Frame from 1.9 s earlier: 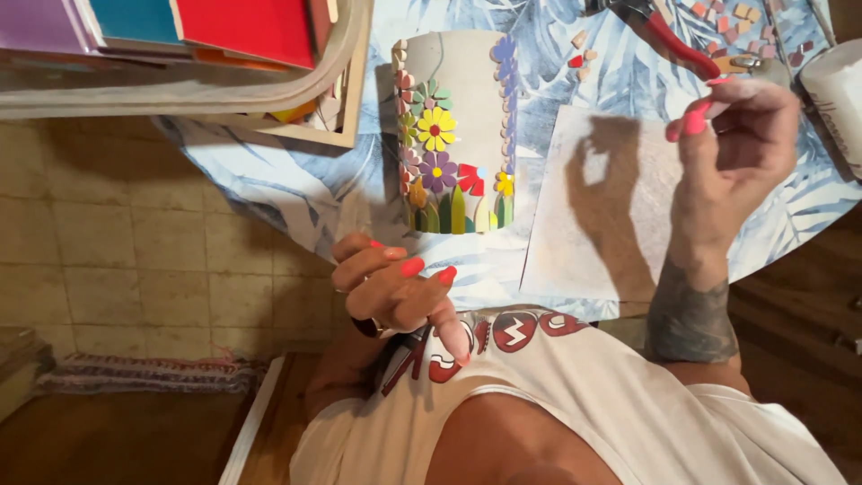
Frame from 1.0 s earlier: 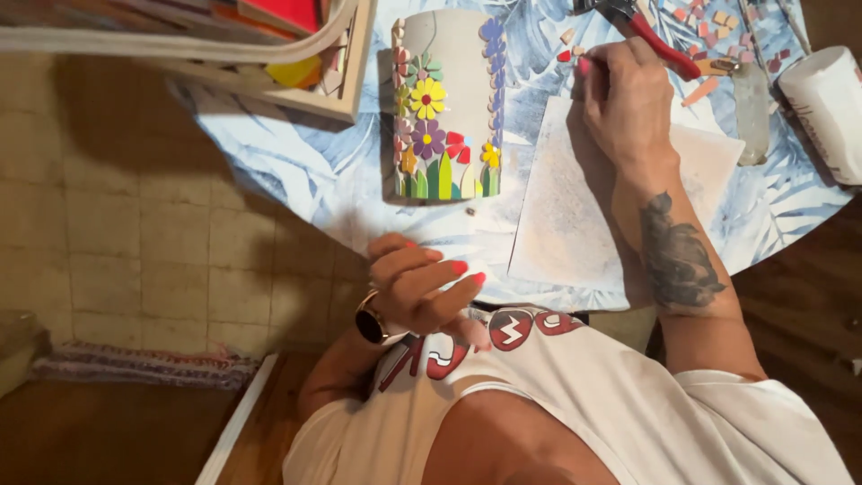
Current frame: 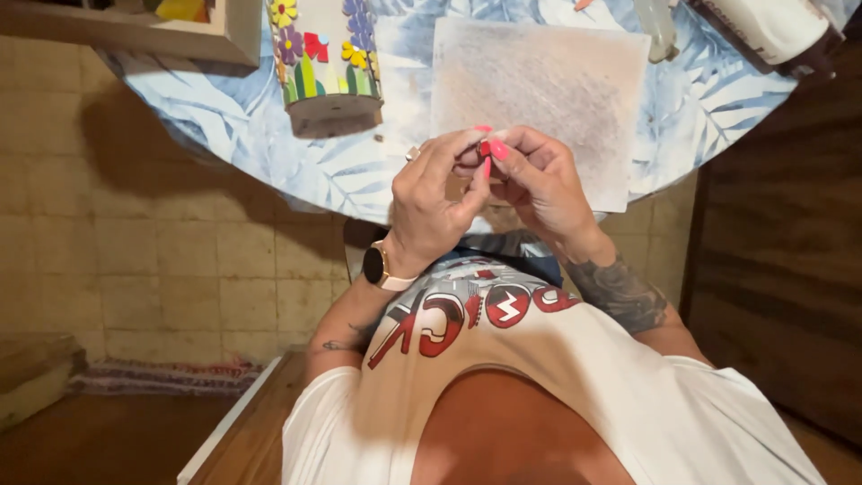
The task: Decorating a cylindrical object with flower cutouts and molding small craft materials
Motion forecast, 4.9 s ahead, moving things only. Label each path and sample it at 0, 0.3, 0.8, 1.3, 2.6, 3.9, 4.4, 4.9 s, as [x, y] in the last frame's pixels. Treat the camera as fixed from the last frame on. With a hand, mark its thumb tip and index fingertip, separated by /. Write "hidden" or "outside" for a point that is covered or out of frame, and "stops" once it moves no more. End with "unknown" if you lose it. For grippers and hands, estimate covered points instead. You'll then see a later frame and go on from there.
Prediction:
worn sandpaper sheet: [536, 110] [536, 110] [536, 110] [536, 110] [502, 112] [524, 159] [544, 160] [516, 107]
left hand: [486, 163]/[480, 132] [492, 173]/[492, 150] [533, 249]/[530, 202] [518, 263]/[528, 199] [529, 181]/[535, 161] [532, 146]/[527, 147] [502, 236]/[491, 224] [530, 232]/[514, 193]
right hand: [491, 144]/[485, 148] [500, 151]/[488, 164] [555, 193]/[566, 192] [492, 133]/[504, 133] [628, 149]/[619, 162] [611, 217]/[591, 204] [632, 83]/[602, 70] [583, 81]/[587, 98]

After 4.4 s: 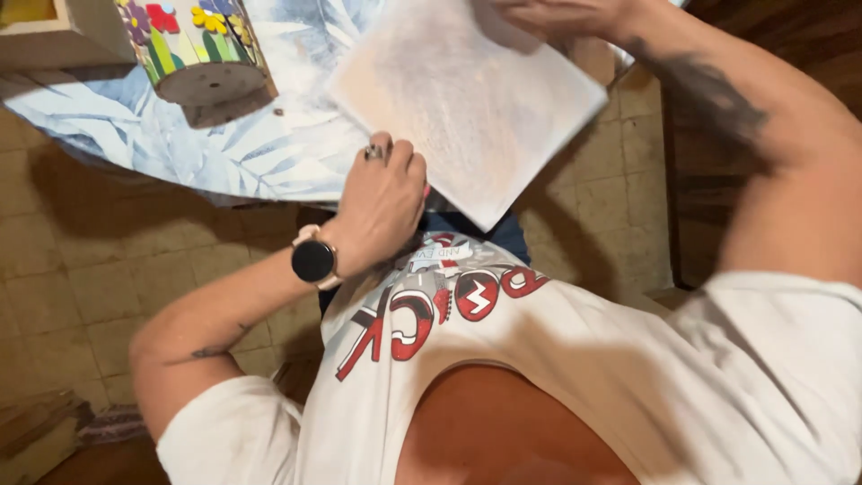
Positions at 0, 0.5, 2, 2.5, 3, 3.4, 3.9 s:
worn sandpaper sheet: [467, 101] [416, 46] stops
left hand: [423, 181]/[411, 171] [456, 172]/[429, 135] [470, 205]/[464, 130] [466, 195]/[461, 128] [476, 139]/[479, 112] [470, 126]/[466, 109] [462, 127]/[465, 102]
right hand: outside outside/[474, 13] [501, 116]/[518, 123] [536, 117]/[540, 118] [489, 124]/[506, 141] [479, 109]/[489, 135] [474, 107]/[485, 131]

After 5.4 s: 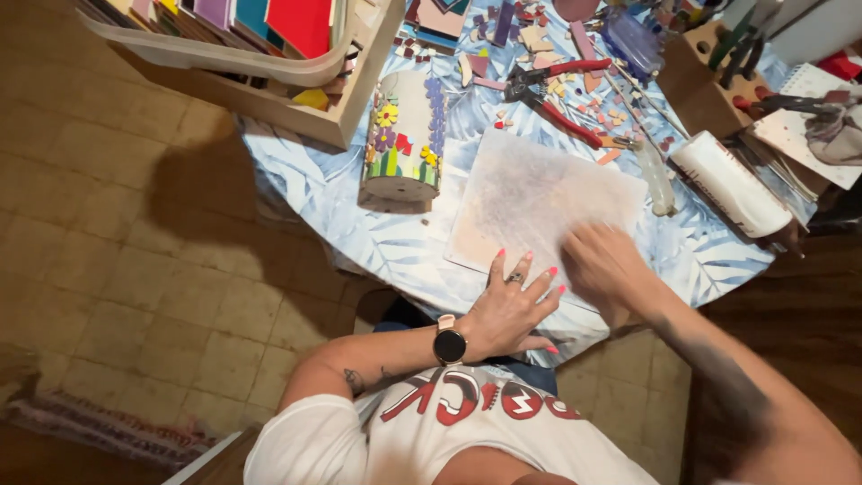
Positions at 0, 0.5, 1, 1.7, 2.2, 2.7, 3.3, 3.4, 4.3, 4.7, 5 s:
small red petal tile: hidden hidden hidden [568, 274] hidden hidden hidden hidden [557, 284] [559, 286] [552, 291]
left hand: [549, 345]/[558, 291] [549, 344]/[560, 291] [573, 288]/[574, 248] [564, 282]/[574, 265] [544, 353]/[553, 297] [545, 357]/[555, 295] [543, 355]/[555, 295] [539, 352]/[552, 296] [551, 293]/[564, 272] [553, 300]/[561, 277] [548, 302]/[553, 285]
right hand: [567, 255]/[574, 253] [533, 212]/[544, 210] [578, 255]/[570, 274] [567, 263]/[564, 291] [495, 236]/[512, 240] [564, 262]/[562, 261] [528, 242]/[542, 250] [469, 217]/[488, 223] [563, 277]/[550, 294] [570, 281]/[559, 294] [566, 284]/[558, 300]

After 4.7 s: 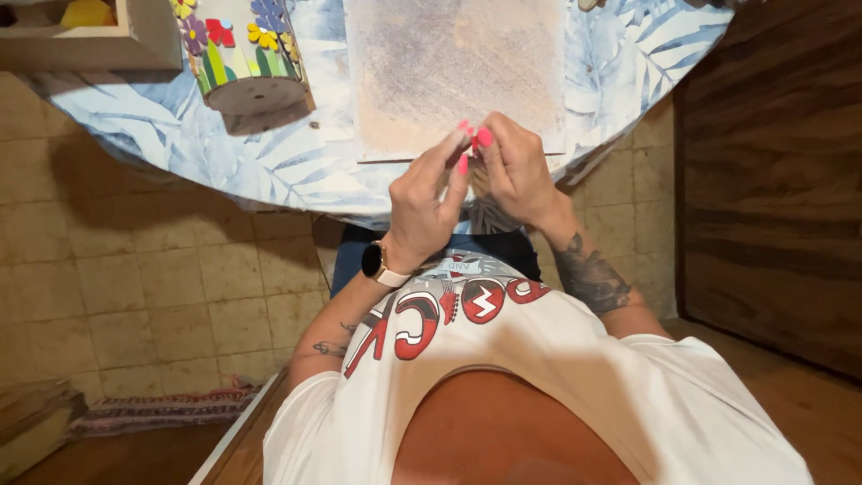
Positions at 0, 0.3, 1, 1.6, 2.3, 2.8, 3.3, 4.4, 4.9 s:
small red petal tile: [474, 141] [465, 151] hidden hidden hidden hidden [447, 126] [338, 98] [254, 56]
left hand: [465, 162]/[465, 130] [464, 165]/[461, 144] [485, 201]/[463, 162] [485, 217]/[476, 146] [484, 217]/[472, 144] [467, 155]/[448, 103] [437, 147]/[443, 116] [313, 123]/[341, 103] [209, 111]/[249, 77]
right hand: [482, 131]/[478, 150] [477, 136]/[479, 157] [437, 103]/[455, 109] [451, 108]/[464, 99] [349, 100]/[373, 93] [484, 123]/[486, 141] [459, 118]/[448, 143] [340, 100]/[347, 87] [263, 55]/[247, 43]

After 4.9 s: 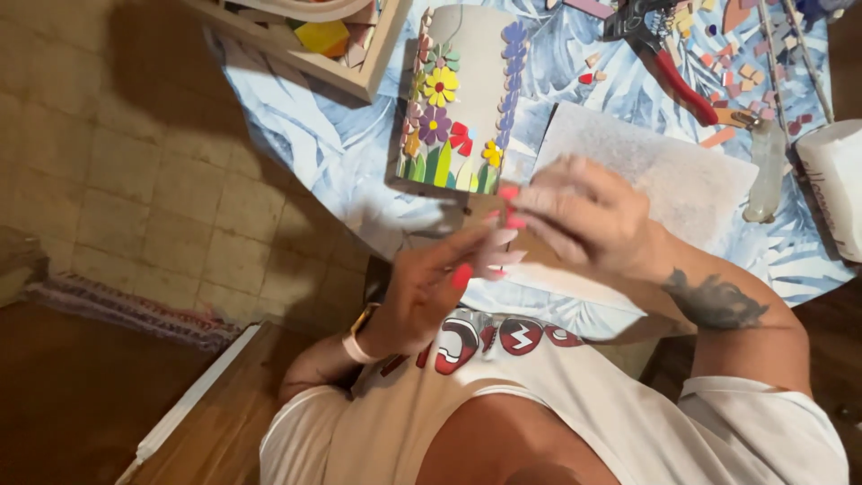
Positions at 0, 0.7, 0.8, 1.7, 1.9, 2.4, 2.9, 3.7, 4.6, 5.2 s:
small red petal tile: [509, 209] [482, 155] [482, 155] [480, 152] [481, 153] [481, 148] [481, 149] [481, 143] stops
left hand: [468, 275]/[496, 229] [460, 259]/[431, 203] [459, 256]/[433, 202] [451, 248]/[426, 199] stops
right hand: [515, 210]/[509, 195] [507, 159]/[512, 134] [501, 161]/[508, 139] [485, 158]/[492, 141] [483, 157]/[489, 143] [486, 157]/[492, 136] [483, 156]/[497, 137] [484, 147]/[497, 133] stops

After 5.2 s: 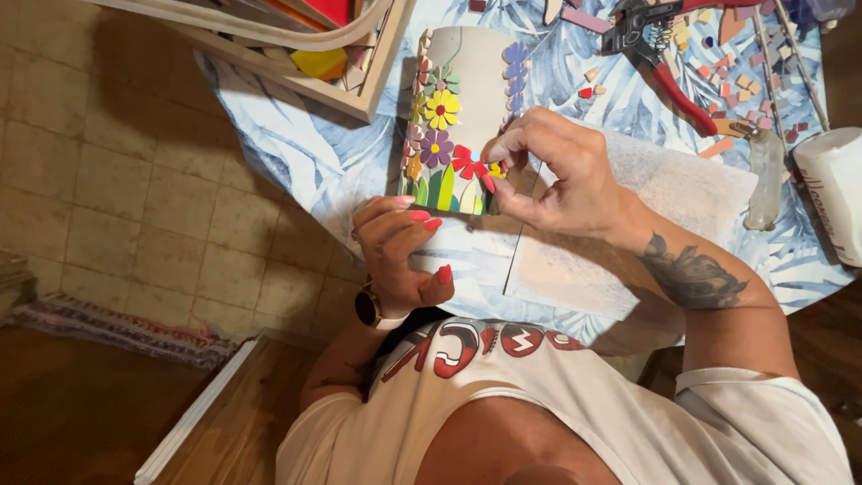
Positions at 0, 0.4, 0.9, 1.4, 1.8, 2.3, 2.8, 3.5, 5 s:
cylindrical pot with flower mosaic: [465, 120] [465, 120] [465, 120] [465, 120] [465, 120] [465, 120] [465, 120] [472, 123] [486, 129]
left hand: [455, 275]/[433, 227] [472, 279]/[458, 218] [489, 274]/[467, 196] [492, 278]/[463, 192] [490, 274]/[462, 192] [493, 271]/[464, 192] [463, 258]/[438, 158] [474, 257]/[439, 152] [459, 323]/[441, 248]
right hand: [485, 174]/[496, 160] [484, 177]/[496, 160] [502, 171]/[509, 154] [554, 144]/[554, 142] [558, 143]/[557, 143] [555, 146]/[554, 144] [516, 148]/[501, 146] [500, 146]/[486, 144] [635, 118]/[627, 106]

